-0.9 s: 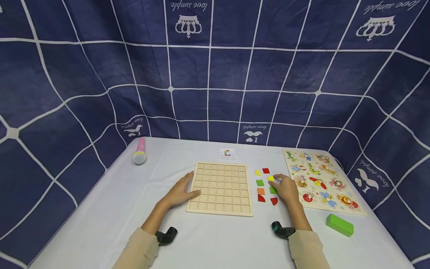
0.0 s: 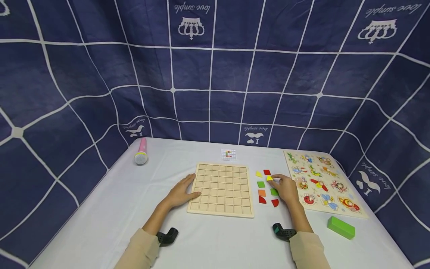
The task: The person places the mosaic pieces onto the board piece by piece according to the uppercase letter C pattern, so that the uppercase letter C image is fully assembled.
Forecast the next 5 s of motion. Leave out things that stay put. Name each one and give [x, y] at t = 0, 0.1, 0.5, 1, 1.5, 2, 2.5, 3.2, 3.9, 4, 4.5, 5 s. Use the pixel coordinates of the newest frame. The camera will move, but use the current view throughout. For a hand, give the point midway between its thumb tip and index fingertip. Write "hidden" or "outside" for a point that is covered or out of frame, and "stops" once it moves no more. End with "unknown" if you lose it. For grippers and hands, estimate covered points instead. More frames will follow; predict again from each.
yellow quarter-circle tile: [269, 179] [266, 175] [248, 165] [231, 170] [230, 173] stops
red square tile: [267, 172] [267, 172] [267, 172] [267, 172] [267, 172] [267, 172] [266, 172] [265, 172] [232, 169] [229, 169] [225, 172] [223, 173]
right hand: [270, 181] [267, 178] [247, 167] [230, 172] [228, 175] [229, 174] [258, 170] [267, 175] [232, 171] [229, 172] [224, 175] [222, 175]

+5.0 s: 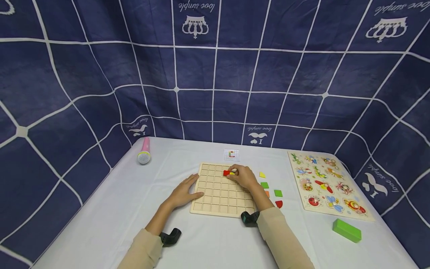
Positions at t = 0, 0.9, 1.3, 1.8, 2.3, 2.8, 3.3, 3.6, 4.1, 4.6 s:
yellow quarter-circle tile: [262, 175] [262, 175] [262, 175] [263, 175] [262, 175] [263, 174] [261, 173] [246, 168] [221, 168] [219, 174]
right hand: [225, 175] [229, 172] [255, 169] [262, 177] [260, 177] [263, 177] [262, 175] [246, 170] [220, 169] [217, 175]

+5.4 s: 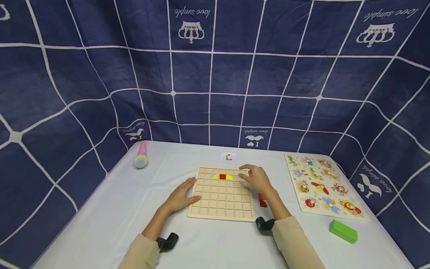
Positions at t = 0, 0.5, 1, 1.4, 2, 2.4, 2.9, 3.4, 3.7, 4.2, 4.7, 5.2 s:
green square tile: [262, 188] [262, 188] [261, 184] [240, 177] [216, 181] stops
green square tile: [275, 195] [275, 195] [275, 195] [275, 195] [275, 195] [275, 195] [275, 195] [275, 195] [275, 195] [275, 195] [272, 193] [247, 190]
right hand: [237, 174] [263, 187] [263, 187] [241, 179] [216, 183] [215, 183] [216, 184] [231, 182] [258, 184] [275, 195] [273, 196] [246, 192]

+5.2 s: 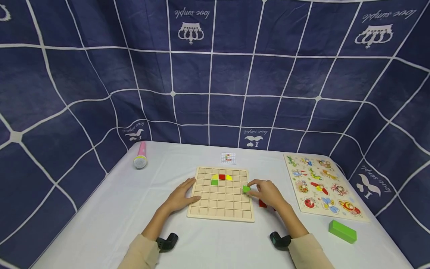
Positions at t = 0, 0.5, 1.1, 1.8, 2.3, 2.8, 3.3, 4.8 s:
green square tile: [246, 190] [219, 187] [214, 188] stops
right hand: [245, 192] [218, 191] [212, 191] [229, 190] [256, 199] [262, 207] [261, 209] [261, 212]

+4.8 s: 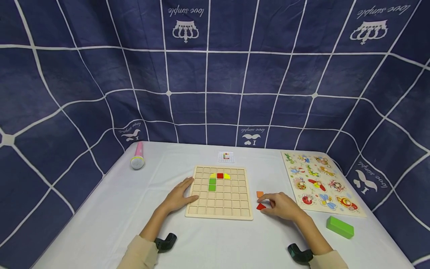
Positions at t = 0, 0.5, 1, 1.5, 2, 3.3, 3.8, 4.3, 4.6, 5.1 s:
red quarter-circle tile: [261, 207] [260, 207] [253, 199] [229, 190] [212, 193] stops
orange square tile: [260, 194] [260, 194] [260, 194] [260, 194] [260, 194] hidden hidden [260, 194] [258, 192] [237, 190]
right hand: [259, 210] [262, 212] [252, 204] [228, 194] [209, 196] [230, 192] [255, 190] [261, 197] [258, 195] [236, 193]

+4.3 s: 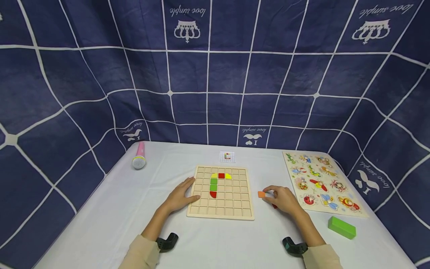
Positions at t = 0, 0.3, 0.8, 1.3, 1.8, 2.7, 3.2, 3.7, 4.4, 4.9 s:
orange square tile: [261, 194] [259, 192] [238, 190] [221, 194] stops
red quarter-circle tile: [275, 206] [275, 206] [275, 206] [275, 206] [275, 206] [275, 204] [275, 203] [275, 204] [272, 201] [249, 193]
right hand: [262, 197] [259, 195] [238, 193] [220, 197] [220, 197] [249, 198] [272, 207] [276, 208] [271, 205] [247, 197]

